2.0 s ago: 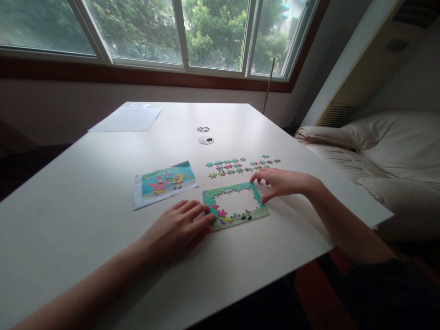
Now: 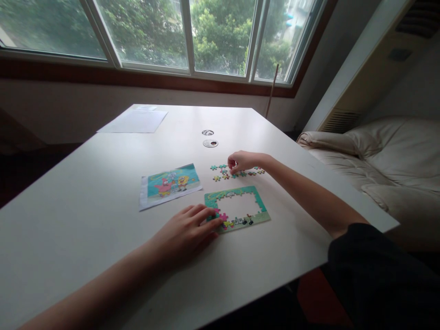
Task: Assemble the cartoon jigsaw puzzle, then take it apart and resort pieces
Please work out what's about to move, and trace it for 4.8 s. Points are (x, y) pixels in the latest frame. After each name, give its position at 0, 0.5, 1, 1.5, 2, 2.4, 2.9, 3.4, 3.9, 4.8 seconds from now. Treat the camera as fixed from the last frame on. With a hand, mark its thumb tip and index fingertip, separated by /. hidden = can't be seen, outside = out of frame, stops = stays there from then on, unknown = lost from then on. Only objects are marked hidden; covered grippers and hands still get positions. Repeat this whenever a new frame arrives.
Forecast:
pink jigsaw piece: (232, 171) (236, 192) (231, 209) (231, 210) (228, 215) stops
left hand: (214, 232)/(225, 222) (214, 232)/(225, 223) (214, 233)/(225, 222) (213, 234)/(224, 223) (214, 232)/(226, 222) (214, 233)/(228, 221) (213, 233)/(226, 222) (225, 251)/(235, 238) (227, 253)/(235, 239) (231, 255)/(235, 239)
right hand: (233, 174)/(232, 171) (236, 192)/(233, 190) (233, 211)/(224, 209) (232, 208)/(221, 205) (230, 215)/(225, 214) (230, 217)/(225, 213) (231, 215)/(225, 209) (258, 212)/(248, 197) (262, 214)/(251, 192) (262, 215)/(248, 191)

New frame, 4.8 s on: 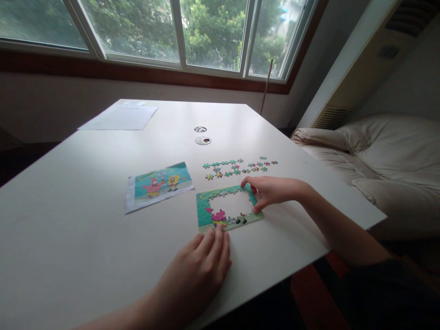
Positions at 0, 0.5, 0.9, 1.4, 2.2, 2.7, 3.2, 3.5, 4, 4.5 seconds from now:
blue-gray patterned jigsaw piece: (217, 170) (217, 170) (217, 170) (217, 170) (217, 169) (216, 170) (229, 211) stops
left hand: (224, 257)/(229, 239) (226, 254)/(235, 236) (233, 258)/(238, 239) stops
right hand: (256, 214)/(242, 190) (256, 214)/(242, 190) (255, 213)/(242, 189) (256, 214)/(242, 190) (220, 171)/(219, 168) (218, 171)/(219, 169) (233, 213)/(232, 209) (232, 214)/(232, 213) (232, 213)/(231, 213) (227, 217)/(230, 212)

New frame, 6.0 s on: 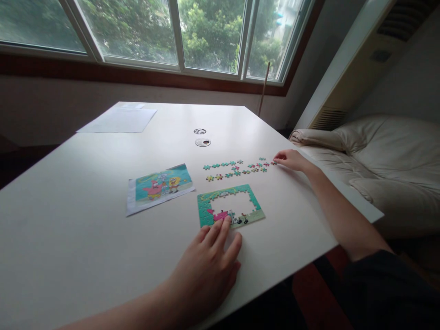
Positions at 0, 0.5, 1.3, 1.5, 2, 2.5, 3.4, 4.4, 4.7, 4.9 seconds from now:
pink and teal jigsaw piece: (266, 164) (266, 164) (221, 201) (219, 207) (219, 210) stops
pink and green jigsaw piece: (235, 169) (235, 169) (235, 169) (235, 169) (235, 169) (235, 169) (237, 167) (236, 168) (232, 172) (226, 185)
right hand: (275, 161)/(274, 162) (267, 166)/(266, 163) (223, 204)/(225, 201) (222, 208)/(224, 205) (222, 208)/(222, 207) (223, 209)/(224, 207) (238, 169)/(236, 168) (238, 170)/(236, 168) (234, 174)/(232, 172) (229, 188)/(221, 184)

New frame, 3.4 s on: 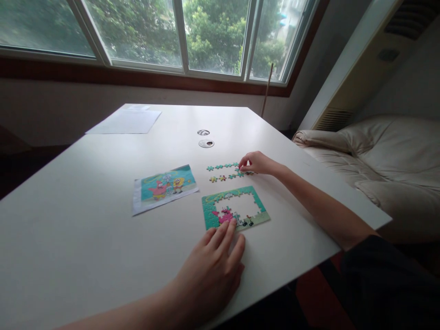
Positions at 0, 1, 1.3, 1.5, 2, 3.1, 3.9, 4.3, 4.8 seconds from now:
pink and green jigsaw piece: (240, 169) (240, 169) (236, 173) (230, 186) (226, 200) (225, 203) (218, 206) (219, 205) (224, 206)
right hand: (241, 170)/(240, 169) (241, 171)/(239, 169) (237, 175)/(236, 173) (232, 189)/(224, 186) (227, 195)/(224, 194) (224, 195)/(220, 197) (217, 198)/(214, 199) (218, 197)/(215, 198) (223, 197)/(219, 199)

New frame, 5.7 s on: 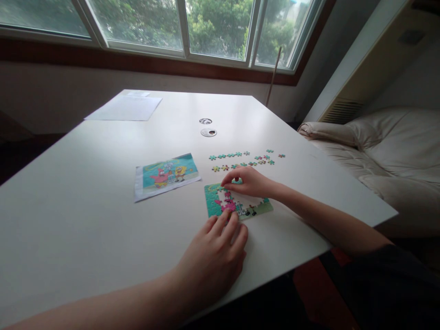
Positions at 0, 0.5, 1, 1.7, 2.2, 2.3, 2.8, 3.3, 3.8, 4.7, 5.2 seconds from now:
pink and green jigsaw piece: (227, 194) (225, 193) (222, 196) (222, 198) (222, 201) stops
right hand: (226, 186)/(223, 188) (224, 185)/(220, 186) (221, 189)/(216, 189) (221, 192)/(218, 191) (223, 196)/(219, 196) (223, 196)/(219, 197) (222, 197)/(222, 196) (240, 179)/(238, 179) (254, 181)/(252, 177) (276, 154)/(274, 153) (260, 158)/(258, 157)

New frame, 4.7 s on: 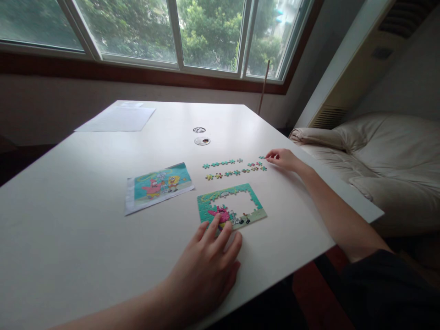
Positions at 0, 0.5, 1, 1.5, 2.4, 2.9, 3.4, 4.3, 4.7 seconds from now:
teal jigsaw piece: (251, 165) (251, 164) (247, 163) (227, 184) (220, 194) (219, 197) stops
right hand: (268, 160)/(267, 160) (253, 165)/(251, 164) (251, 165)/(248, 162) (229, 186)/(227, 185) (222, 194)/(219, 192) (219, 196)/(220, 193) (219, 203)/(220, 194) (259, 161)/(264, 161) (258, 165)/(263, 166)

